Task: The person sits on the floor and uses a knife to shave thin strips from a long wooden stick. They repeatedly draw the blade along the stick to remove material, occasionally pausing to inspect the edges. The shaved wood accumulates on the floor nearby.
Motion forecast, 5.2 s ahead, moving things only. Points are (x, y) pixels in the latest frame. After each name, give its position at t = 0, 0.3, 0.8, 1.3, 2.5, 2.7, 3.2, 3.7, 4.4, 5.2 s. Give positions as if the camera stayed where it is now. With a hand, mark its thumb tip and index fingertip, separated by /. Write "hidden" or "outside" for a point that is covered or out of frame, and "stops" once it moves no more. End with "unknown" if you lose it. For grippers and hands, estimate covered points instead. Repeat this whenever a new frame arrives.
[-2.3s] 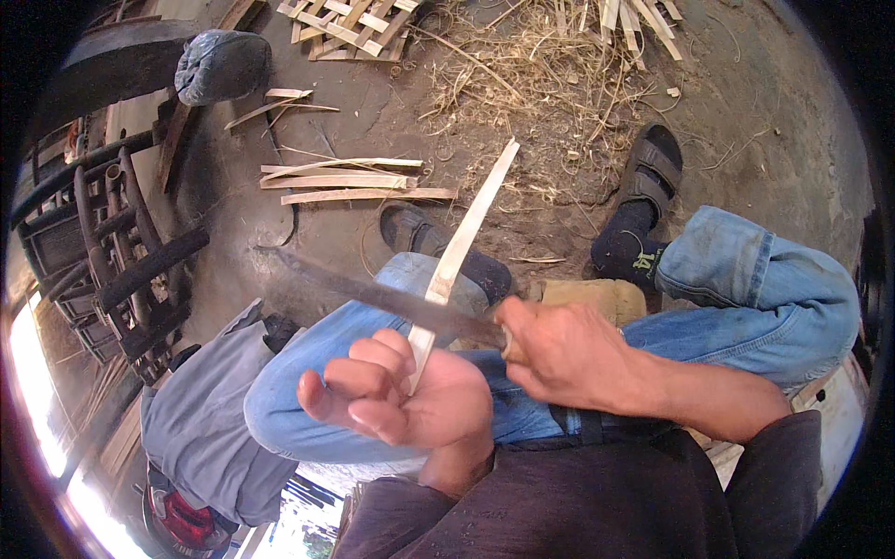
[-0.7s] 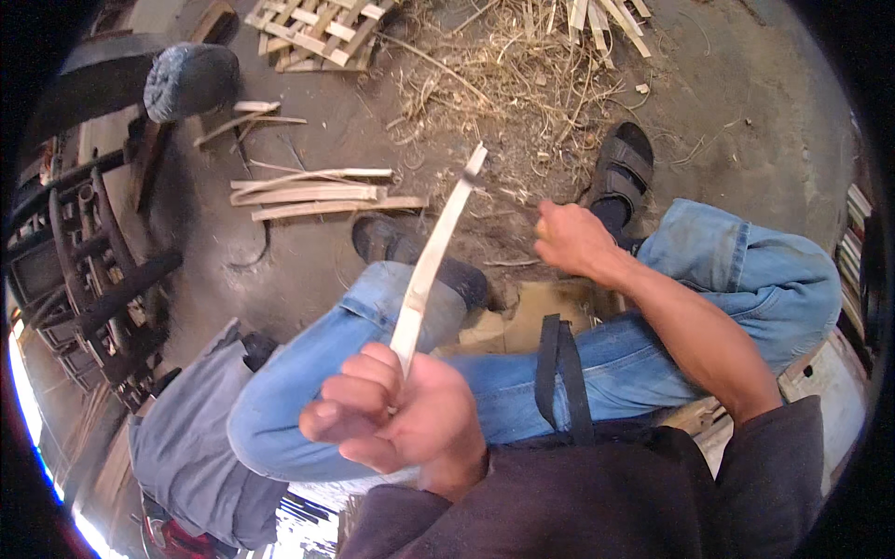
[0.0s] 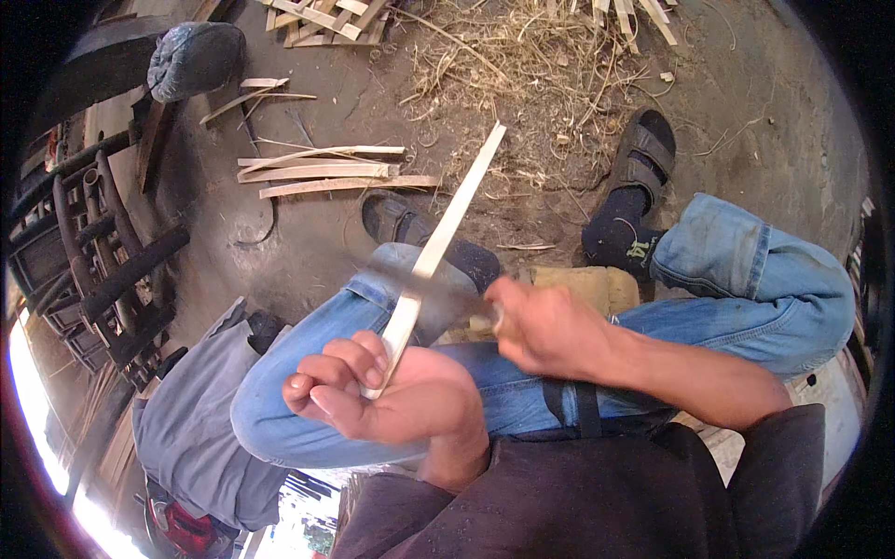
long pale bamboo strip: (431, 256) (430, 254) (499, 246) (481, 225) (518, 255) (533, 252) (523, 230) (523, 230) (533, 249) (496, 268)
large knife with wooden handle: (436, 292) (429, 279) (521, 208) (481, 230) (539, 230) (555, 173) (533, 287) (534, 289) (570, 113) (537, 353)
left hand: (305, 390)/(308, 378) (302, 384)/(297, 373) (411, 409)/(416, 346) (489, 342)/(509, 333) (519, 368)/(540, 366) (523, 384)/(542, 383) (516, 387)/(532, 380) (514, 387)/(524, 373) (539, 396)/(556, 376) (505, 372)/(531, 360)
right hand: (502, 332)/(500, 292) (487, 334)/(488, 297) (484, 294)/(498, 264) (525, 319)/(538, 270) (625, 267)/(626, 252) (646, 223)/(635, 207) (629, 274)/(630, 261) (626, 283)/(618, 265) (537, 188)/(551, 168) (608, 341)/(606, 314)

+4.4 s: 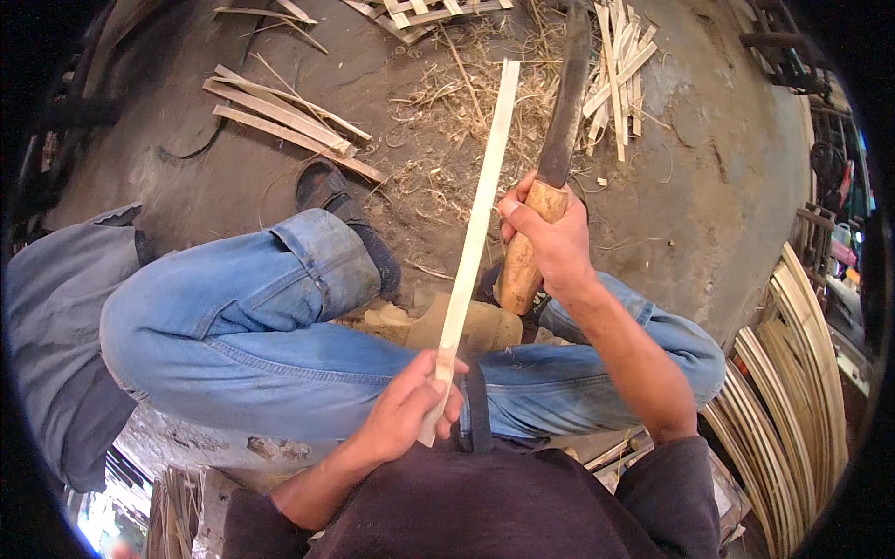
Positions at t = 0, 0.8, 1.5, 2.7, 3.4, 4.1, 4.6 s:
long pale bamboo strip: (473, 252) (440, 254) (471, 274) (474, 283) (465, 278) (477, 303) (455, 289)
large knife with wooden handle: (554, 161) (443, 349) (495, 221) (548, 152) (444, 311) (510, 206) (447, 346)
left hand: (444, 387)/(459, 373) (420, 353)/(443, 350) (433, 380)/(445, 393) (441, 379)/(471, 378) (444, 369)/(452, 381) (448, 389)/(454, 403) (436, 366)/(447, 382)
right hand: (503, 202)/(516, 193) (514, 349)/(519, 323) (560, 265)/(566, 258) (501, 202)/(516, 184) (526, 317)/(528, 307) (568, 241)/(573, 235) (518, 347)/(517, 326)

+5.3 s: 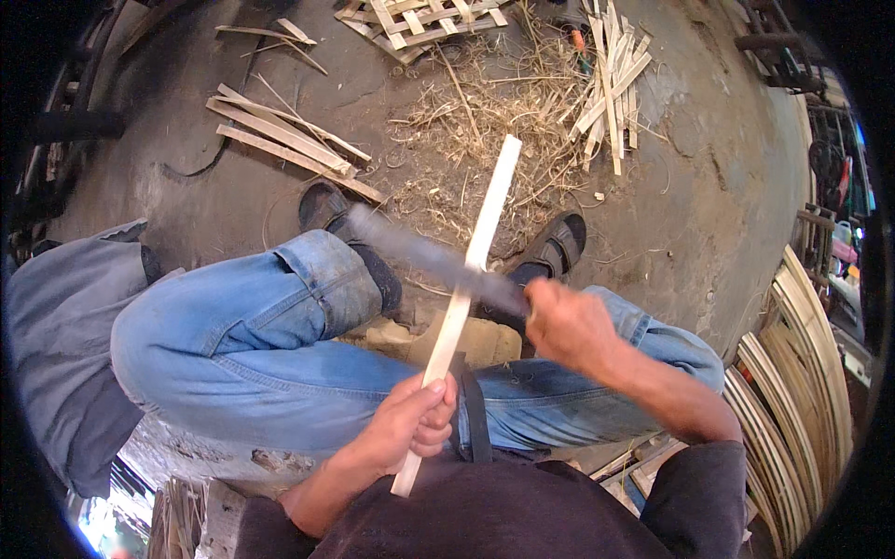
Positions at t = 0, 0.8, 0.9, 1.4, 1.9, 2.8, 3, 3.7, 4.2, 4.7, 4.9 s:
long pale bamboo strip: (456, 316) (468, 322) (477, 320) (466, 267) (466, 269) (466, 258) (468, 258) (491, 277) (465, 269) (439, 250) (446, 261)
large knife with wooden handle: (468, 275) (592, 179) (564, 185) (464, 288) (475, 307) (548, 190) (455, 365) (591, 158) (467, 288) (427, 360) (470, 263)
left hand: (439, 384)/(445, 404) (435, 400)/(444, 419) (439, 404)/(453, 420) (426, 394)/(446, 402) (428, 390)/(441, 403) (411, 396)/(431, 413) (412, 396)/(431, 421) (420, 417)/(437, 412) (427, 407)/(430, 386) (412, 378)/(429, 376) (419, 385)/(434, 377)
right hand: (543, 310)/(542, 301) (559, 221)/(566, 213) (528, 215)/(534, 207) (526, 333)/(535, 303) (539, 341)/(544, 328) (584, 240)/(591, 226) (528, 358)/(534, 351) (554, 172)/(552, 169) (547, 279)/(553, 265) (505, 363)/(501, 338) (527, 321)/(528, 307)

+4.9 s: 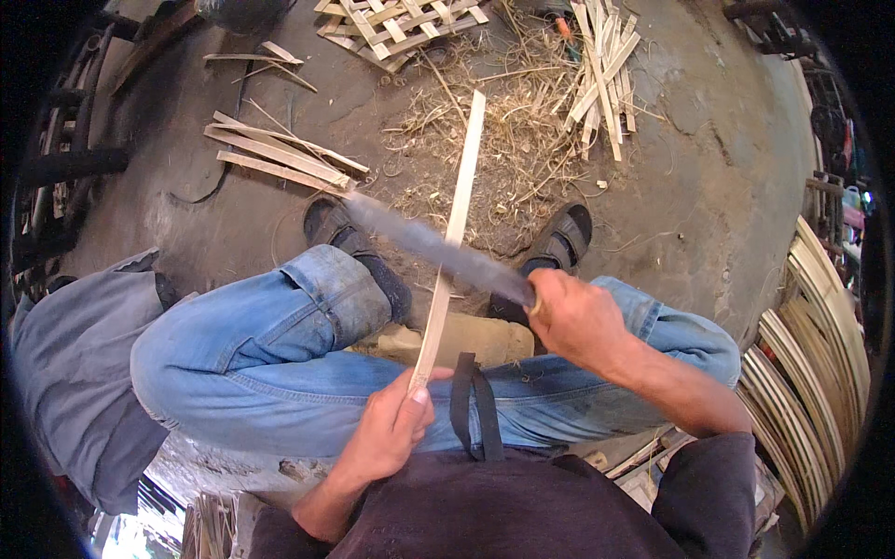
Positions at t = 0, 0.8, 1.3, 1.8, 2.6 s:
long pale bamboo strip: (447, 266) (427, 288) (441, 327) (452, 310) (460, 333)
large knife with wooden handle: (473, 266) (475, 270) (551, 171) (570, 152) (524, 211)
left hand: (427, 389)/(444, 381) (393, 378)/(414, 404) (396, 405)/(425, 397) (405, 413)/(429, 422) (432, 394)/(457, 402)
right hand: (534, 319)/(534, 306) (528, 335)/(531, 316) (567, 241)/(574, 219) (580, 231)/(587, 219) (498, 286)/(514, 262)

